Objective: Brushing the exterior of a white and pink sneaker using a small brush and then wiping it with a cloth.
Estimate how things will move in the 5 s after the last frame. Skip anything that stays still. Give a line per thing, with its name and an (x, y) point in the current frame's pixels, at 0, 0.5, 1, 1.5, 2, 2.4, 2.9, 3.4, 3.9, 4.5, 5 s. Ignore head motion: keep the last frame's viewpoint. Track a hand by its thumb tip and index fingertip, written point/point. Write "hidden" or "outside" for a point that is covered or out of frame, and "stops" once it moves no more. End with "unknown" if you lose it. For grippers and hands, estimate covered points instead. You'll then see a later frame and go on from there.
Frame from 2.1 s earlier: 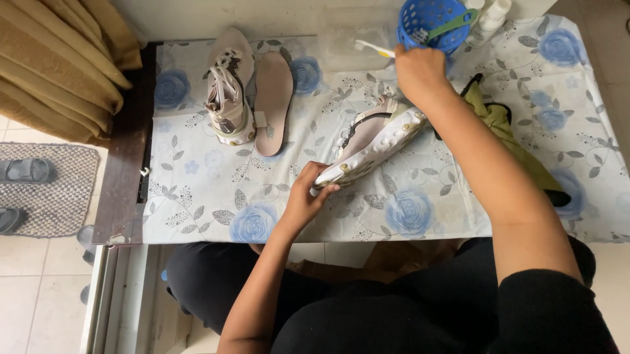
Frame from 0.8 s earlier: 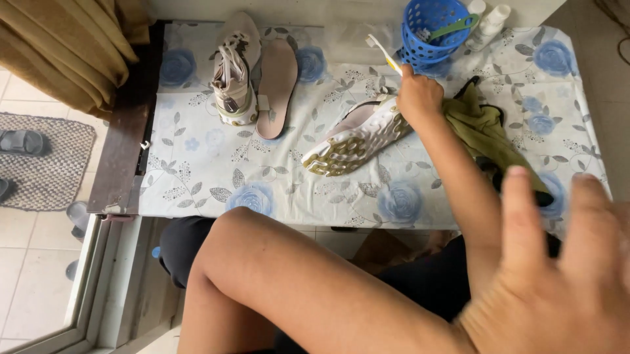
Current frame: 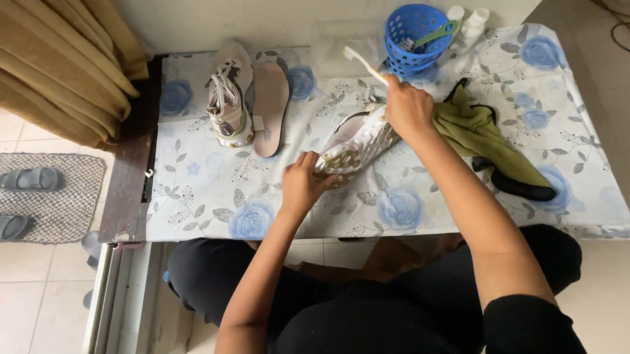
white and yellow toothbrush: (378, 74) (390, 141) (382, 186) (384, 181) (380, 188) (377, 188) (390, 178) (388, 177) (385, 186) stops
left hand: (344, 182)/(320, 162) (344, 182)/(324, 175) stops
right hand: (391, 96)/(388, 80) (406, 154)/(401, 154) (399, 199)/(389, 193) (401, 198)/(392, 181) (397, 204)/(387, 184) (393, 203)/(386, 186) (406, 196)/(399, 179) (406, 194)/(398, 177) (406, 202)/(394, 184) (405, 200)/(396, 181) (402, 198)/(394, 182)

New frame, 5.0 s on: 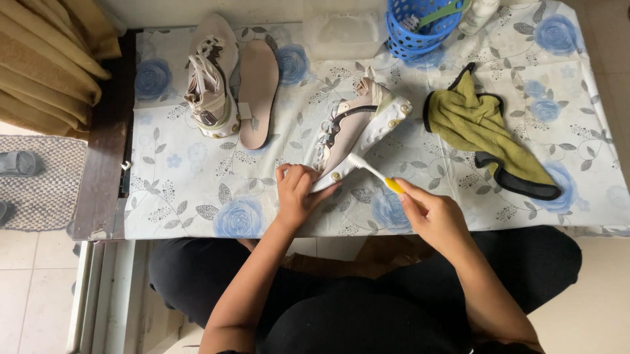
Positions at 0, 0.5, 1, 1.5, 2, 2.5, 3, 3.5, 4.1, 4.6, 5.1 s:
white and yellow toothbrush: (387, 181) (388, 181) (393, 176) (400, 169) (395, 174) (397, 169) (395, 170) (392, 177) (394, 172) stops
right hand: (405, 199)/(397, 181) (404, 199)/(394, 181) (410, 196)/(403, 177) (415, 189)/(412, 173) (409, 192)/(406, 176) (411, 189)/(409, 174) (409, 190)/(406, 175) (412, 196)/(403, 178) (409, 192)/(406, 173) stops

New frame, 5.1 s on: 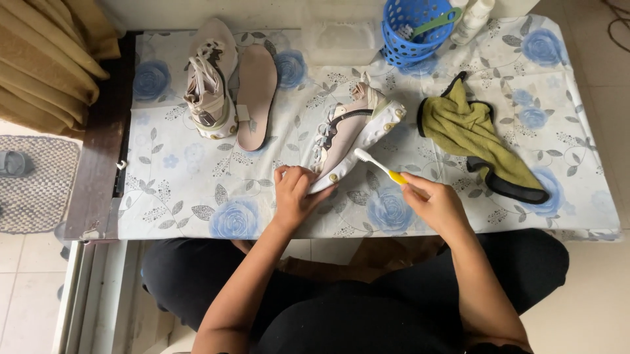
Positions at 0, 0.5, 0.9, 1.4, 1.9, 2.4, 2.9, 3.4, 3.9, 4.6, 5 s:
white and yellow toothbrush: (391, 173) (401, 161) (393, 166) (399, 159) (403, 158) (397, 166) (408, 162) (409, 159) (409, 154) (404, 153) (394, 152)
right hand: (404, 192)/(401, 176) (415, 181)/(415, 164) (404, 184)/(401, 168) (410, 179)/(409, 162) (414, 179)/(414, 163) (409, 185)/(408, 170) (420, 180)/(419, 167) (419, 178)/(421, 165) (417, 172)/(421, 159) (413, 173)/(414, 158) (403, 169)/(404, 154)

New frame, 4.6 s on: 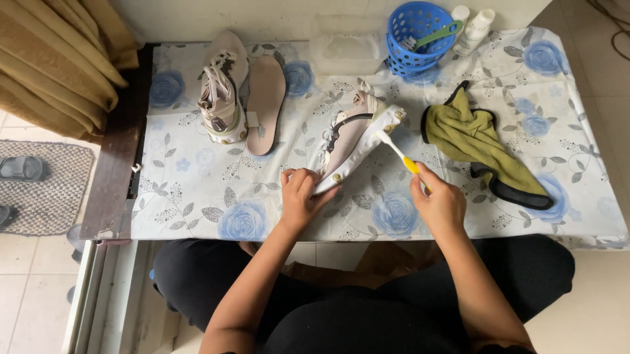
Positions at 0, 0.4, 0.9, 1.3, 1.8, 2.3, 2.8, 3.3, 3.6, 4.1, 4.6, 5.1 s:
white and yellow toothbrush: (407, 160) (397, 159) (406, 151) (405, 156) (421, 140) (428, 141) (428, 142) (411, 147) (408, 148) (416, 144) (407, 149) (391, 169)
right hand: (415, 179)/(416, 166) (406, 175)/(406, 161) (417, 167)/(415, 155) (418, 171)/(415, 160) (429, 158)/(432, 146) (436, 158)/(439, 148) (438, 158)/(441, 147) (421, 163)/(421, 152) (418, 163)/(418, 152) (424, 161)/(425, 148) (417, 164)/(415, 150) (408, 183)/(397, 173)

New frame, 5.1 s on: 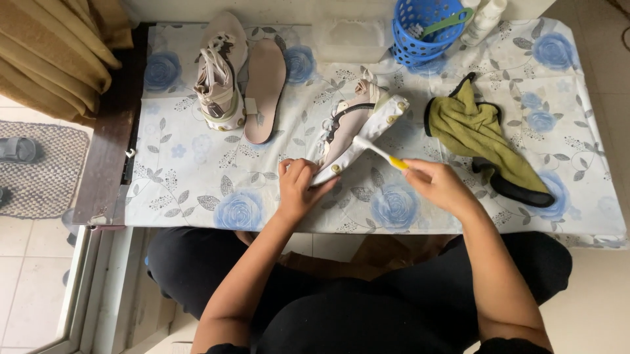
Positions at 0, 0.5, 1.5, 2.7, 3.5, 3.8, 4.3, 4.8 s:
white and yellow toothbrush: (393, 160) (392, 170) (392, 164) (406, 146) (394, 169) (397, 165) (400, 163) (423, 138)
right hand: (410, 175)/(399, 164) (413, 182)/(402, 184) (407, 174)/(405, 183) (416, 163)/(419, 174) (410, 181)/(405, 188) (413, 176)/(410, 186) (416, 173)/(409, 177) (425, 156)/(431, 165)

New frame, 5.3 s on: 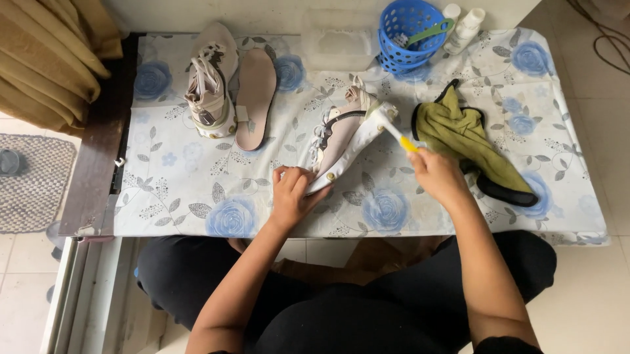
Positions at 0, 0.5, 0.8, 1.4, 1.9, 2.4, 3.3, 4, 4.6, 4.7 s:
white and yellow toothbrush: (404, 141) (388, 163) (391, 157) (394, 154) (371, 186) (388, 160) (373, 183) (395, 150) (395, 159) (407, 146)
right hand: (408, 158)/(413, 169) (397, 173)/(395, 179) (398, 167)/(397, 174) (402, 168)/(404, 183) (380, 196)/(386, 212) (395, 176)/(402, 190) (381, 192)/(384, 205) (400, 160)/(405, 173) (398, 172)/(403, 179) (408, 163)/(415, 166)

